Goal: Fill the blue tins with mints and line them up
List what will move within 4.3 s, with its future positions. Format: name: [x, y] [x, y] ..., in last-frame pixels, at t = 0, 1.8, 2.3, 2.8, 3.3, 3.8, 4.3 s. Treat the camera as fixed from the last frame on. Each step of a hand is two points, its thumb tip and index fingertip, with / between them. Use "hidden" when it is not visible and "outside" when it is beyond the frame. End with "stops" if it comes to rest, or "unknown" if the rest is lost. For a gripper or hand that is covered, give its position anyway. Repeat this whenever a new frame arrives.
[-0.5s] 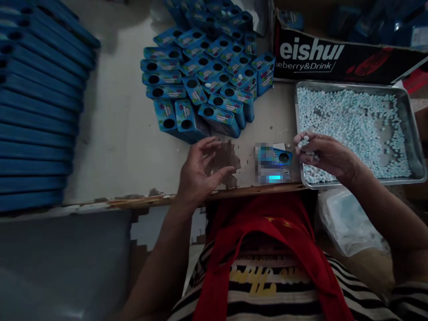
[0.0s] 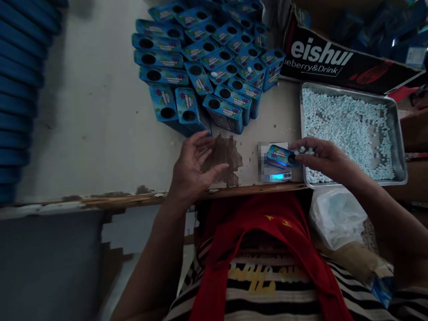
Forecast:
blue mint tin: [281, 157] outside outside outside outside outside hidden
blue mint tin: [190, 111] [190, 111] [190, 111] [190, 111] [195, 119] [279, 154] [278, 154]
handful of white mints: [306, 150] hidden hidden hidden [336, 158] [330, 157] [318, 147]
left hand: [230, 167]/[207, 134] outside outside [202, 129]/[190, 111] [192, 131]/[190, 126] [280, 161]/[271, 154] [240, 150]/[234, 140]

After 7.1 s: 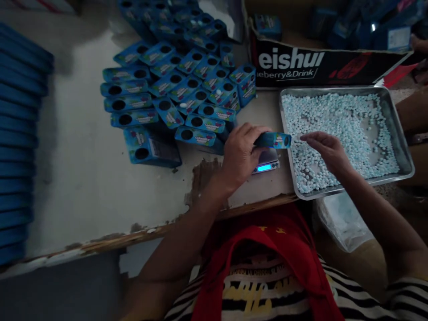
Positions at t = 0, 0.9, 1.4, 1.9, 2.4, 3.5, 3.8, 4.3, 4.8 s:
blue mint tin: [273, 140] [314, 132] [301, 137] [259, 134] [260, 145] stops
handful of white mints: hidden hidden hidden [300, 153] [288, 142] [271, 133] [289, 129] [311, 125] hidden
left hand: [265, 141]/[270, 132] [301, 141]/[307, 140] [287, 143]/[296, 143] [262, 143]/[248, 130] [242, 162]/[222, 140] [188, 187]/[145, 163] [189, 186]/[150, 160] unknown

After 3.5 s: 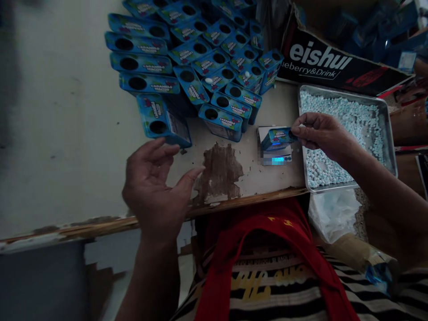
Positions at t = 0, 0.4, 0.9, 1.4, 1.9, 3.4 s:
blue mint tin: [279, 138] [279, 138] [279, 138] [279, 138] [296, 142] hidden
handful of white mints: [302, 128] [316, 127] [332, 126] hidden hidden hidden
right hand: [286, 131]/[293, 132] [295, 139]/[292, 132] [322, 115]/[330, 118] [303, 130]/[305, 129] [320, 139]/[314, 137] [225, 126]/[222, 137]

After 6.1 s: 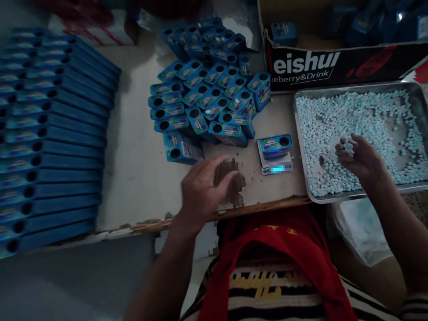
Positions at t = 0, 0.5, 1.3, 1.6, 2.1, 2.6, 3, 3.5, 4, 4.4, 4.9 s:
handful of white mints: [348, 146] [321, 126] [336, 118] [330, 133] [318, 159] [318, 146] hidden hidden hidden hidden hidden
left hand: [232, 169]/[230, 156] [263, 165]/[257, 146] [249, 168]/[245, 153] [245, 180]/[242, 172] [245, 181]/[246, 181] [273, 147]/[272, 147] [256, 157]/[255, 154] [264, 144]/[262, 140] [287, 138]/[289, 135] [266, 149]/[267, 148] [263, 198]/[268, 201]
right hand: [342, 136]/[345, 145] [330, 88]/[315, 121] [346, 80]/[346, 108] [334, 139]/[337, 140] [312, 157]/[314, 150] [311, 147]/[312, 139] [283, 142]/[286, 141] [306, 122]/[307, 127] [294, 175]/[294, 180] [282, 196]/[273, 194] [293, 135]/[289, 134]

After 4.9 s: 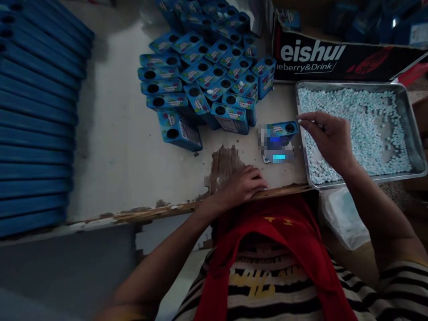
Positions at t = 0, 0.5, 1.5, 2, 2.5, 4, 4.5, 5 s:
left hand: [262, 186]/[266, 189] [261, 182]/[262, 184] [275, 126]/[276, 115] [252, 142]/[251, 132] [264, 174]/[264, 171] [290, 128]/[293, 129] [268, 123]/[270, 119] [240, 132]/[243, 126]
right hand: [299, 121]/[294, 120] [297, 123]/[291, 125] [306, 81]/[300, 97] [287, 93]/[277, 97] unknown

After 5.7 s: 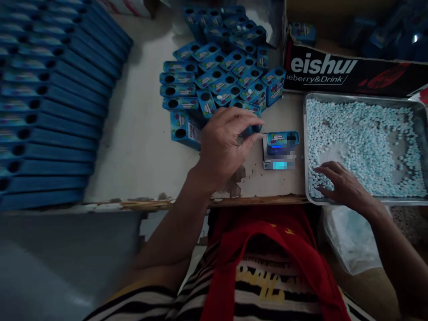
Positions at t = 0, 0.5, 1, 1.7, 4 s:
blue mint tin: [282, 142] [281, 143] [297, 139] [289, 139] hidden
left hand: [261, 135]/[265, 123] [278, 151]/[279, 135] [297, 142]/[307, 137] [298, 151]/[290, 132] unknown
right hand: [319, 184]/[313, 172] [307, 140]/[306, 139] [312, 140]/[312, 141] [306, 136]/[294, 121] [315, 149]/[320, 133]

